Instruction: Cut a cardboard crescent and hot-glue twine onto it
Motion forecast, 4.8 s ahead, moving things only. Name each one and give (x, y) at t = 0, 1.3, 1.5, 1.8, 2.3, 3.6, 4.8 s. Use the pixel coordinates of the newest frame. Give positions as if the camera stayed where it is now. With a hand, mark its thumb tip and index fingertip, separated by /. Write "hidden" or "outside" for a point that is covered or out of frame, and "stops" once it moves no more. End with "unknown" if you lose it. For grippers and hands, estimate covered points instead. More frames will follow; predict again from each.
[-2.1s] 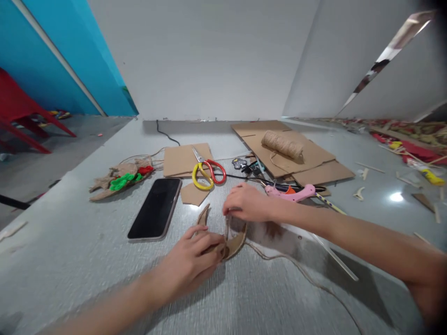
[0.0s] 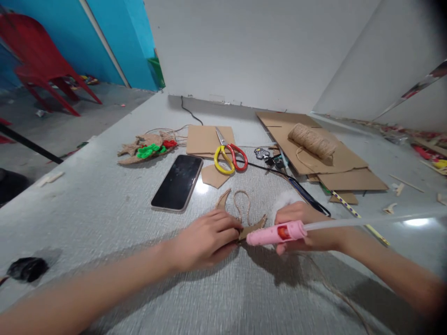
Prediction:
length of jute twine: (311, 260) (304, 256) (306, 257) (307, 257) (310, 259) (300, 257) (295, 247)
pink hot glue gun: (278, 234) (284, 224) (285, 225) (287, 223) (292, 216) (317, 204) (314, 203)
right hand: (273, 254)/(285, 242) (279, 238)/(295, 235) (280, 238)/(294, 234) (282, 235)/(292, 233) (287, 230)/(294, 227) (326, 200)/(317, 200) (257, 224)/(256, 228)

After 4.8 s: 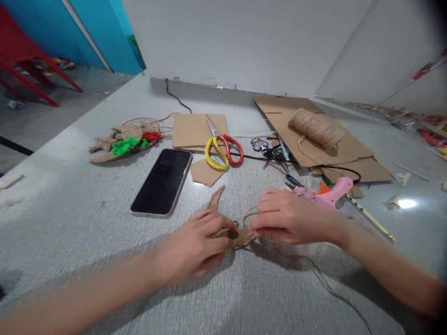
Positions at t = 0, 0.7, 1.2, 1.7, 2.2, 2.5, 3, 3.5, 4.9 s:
cardboard crescent: (235, 238) (239, 237) (239, 238) (239, 238) (230, 240) (234, 241) (232, 241) (234, 241) (211, 202)
length of jute twine: (299, 257) (298, 256) (299, 257) (300, 256) (298, 267) (292, 273) (283, 276) (282, 277) (277, 287)
left hand: (225, 245)/(232, 252) (227, 242)/(237, 248) (227, 243)/(236, 250) (224, 243)/(235, 250) (214, 246)/(232, 242) (222, 249)/(232, 246) (225, 247)/(233, 248) (224, 248)/(233, 250) (228, 245)/(231, 253)
right hand: (255, 231)/(254, 233) (251, 229)/(255, 234) (250, 227)/(252, 230) (251, 231)/(253, 234) (251, 234)/(249, 235) (248, 240)/(248, 242) (246, 240)/(247, 242) (246, 241)/(246, 242) (249, 245)/(244, 244)

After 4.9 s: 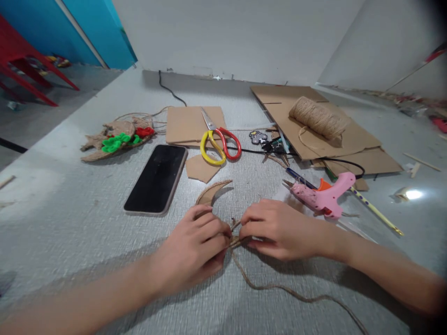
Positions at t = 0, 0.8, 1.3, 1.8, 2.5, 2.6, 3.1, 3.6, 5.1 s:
cardboard crescent: (206, 199) (206, 199) (208, 199) (208, 199) (210, 198) (208, 198) (210, 199) (216, 217) outside
length of jute twine: (275, 287) (272, 288) (272, 288) (272, 288) (274, 290) (272, 289) (275, 295) (263, 287) hidden
left hand: (224, 243)/(228, 251) (227, 244)/(230, 247) (225, 242)/(230, 248) (226, 243)/(235, 247) (223, 242)/(234, 247) (224, 241)/(234, 248) (224, 244)/(235, 246) (212, 242)/(223, 236) unknown
right hand: (246, 243)/(242, 241) (247, 237)/(245, 240) (251, 236)/(247, 242) (252, 238)/(249, 243) (250, 243)/(243, 243) (252, 243)/(244, 243) (261, 230)/(250, 228) (343, 259)/(333, 257) unknown

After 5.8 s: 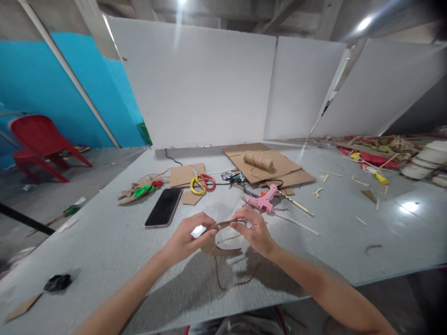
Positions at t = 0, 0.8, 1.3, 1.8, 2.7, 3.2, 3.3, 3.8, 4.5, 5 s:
cardboard crescent: (217, 233) (219, 231) (220, 222) (227, 216) (221, 215) (171, 182) (157, 172) (137, 169) (138, 167) (154, 170)
length of jute twine: (222, 287) (220, 279) (213, 283) (213, 285) (214, 280) (206, 268) (211, 248) (213, 245) (214, 242) (228, 242)
scissors with red and yellow handles: (201, 181) (201, 181) (201, 181) (201, 181) (201, 181) (202, 184) (202, 181) (217, 163) (228, 222) (232, 206)
left hand: (215, 229)/(215, 231) (209, 222)/(216, 207) (210, 220)/(209, 198) (181, 196)/(181, 203) (202, 217)/(203, 222) (169, 196)/(165, 201) (159, 186)/(156, 192) (156, 182)/(153, 181) (161, 185)/(158, 184) (168, 188)/(166, 189)
right hand: (229, 222)/(230, 224) (216, 233)/(217, 227) (217, 218)/(218, 212) (222, 213)/(224, 210) (218, 217)/(215, 215) (200, 175)/(205, 175) (200, 185)/(204, 180) (205, 172)/(207, 170) (220, 247)/(218, 211) (223, 227)/(226, 196)

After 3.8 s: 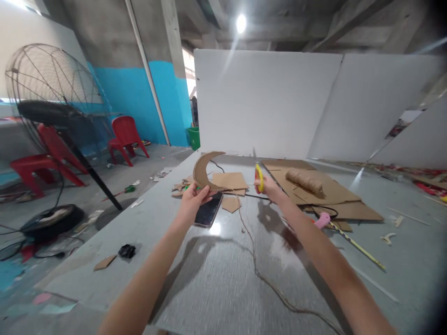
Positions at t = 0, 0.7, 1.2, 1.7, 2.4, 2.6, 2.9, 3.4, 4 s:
cardboard crescent: (200, 170) (205, 170) (217, 175) (221, 178) (223, 180) (223, 180) (223, 180) (223, 179) (226, 183)
length of jute twine: (255, 265) (256, 266) (274, 274) (274, 277) (276, 280) (277, 280) (293, 305) stops
scissors with red and yellow handles: (258, 176) (267, 241) (273, 225) (272, 222) (273, 223) stops
left hand: (212, 186)/(208, 184) (221, 191)/(214, 188) (227, 195)/(220, 194) (230, 199)/(224, 196) (231, 200)/(226, 198) (231, 200)/(228, 198) (232, 201)/(228, 199) (231, 199)/(227, 198) (234, 202)/(228, 201)
right hand: (249, 183)/(251, 181) (264, 272)/(261, 228) (268, 249)/(272, 214) (268, 240)/(274, 217) (270, 234)/(276, 221) (271, 231)/(279, 224) (271, 230)/(278, 222) (269, 241)/(273, 221) (267, 237)/(275, 225)

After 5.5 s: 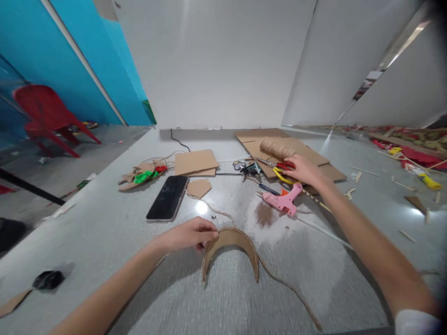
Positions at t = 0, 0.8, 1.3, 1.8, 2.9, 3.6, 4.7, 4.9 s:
cardboard crescent: (231, 237) (227, 232) (238, 245) (244, 236) stops
pink hot glue gun: (282, 200) (263, 181) (255, 175) (237, 178) (237, 192) (239, 193) (239, 196) (240, 197)
left hand: (224, 237)/(212, 246) (224, 236)/(222, 246) (226, 241)/(235, 222) (223, 233)/(231, 222) stops
right hand: (286, 173)/(283, 168) (289, 193)/(275, 184) (267, 203)/(269, 201) (252, 202)/(258, 204) (248, 214)/(262, 214) (249, 216)/(263, 216) stops

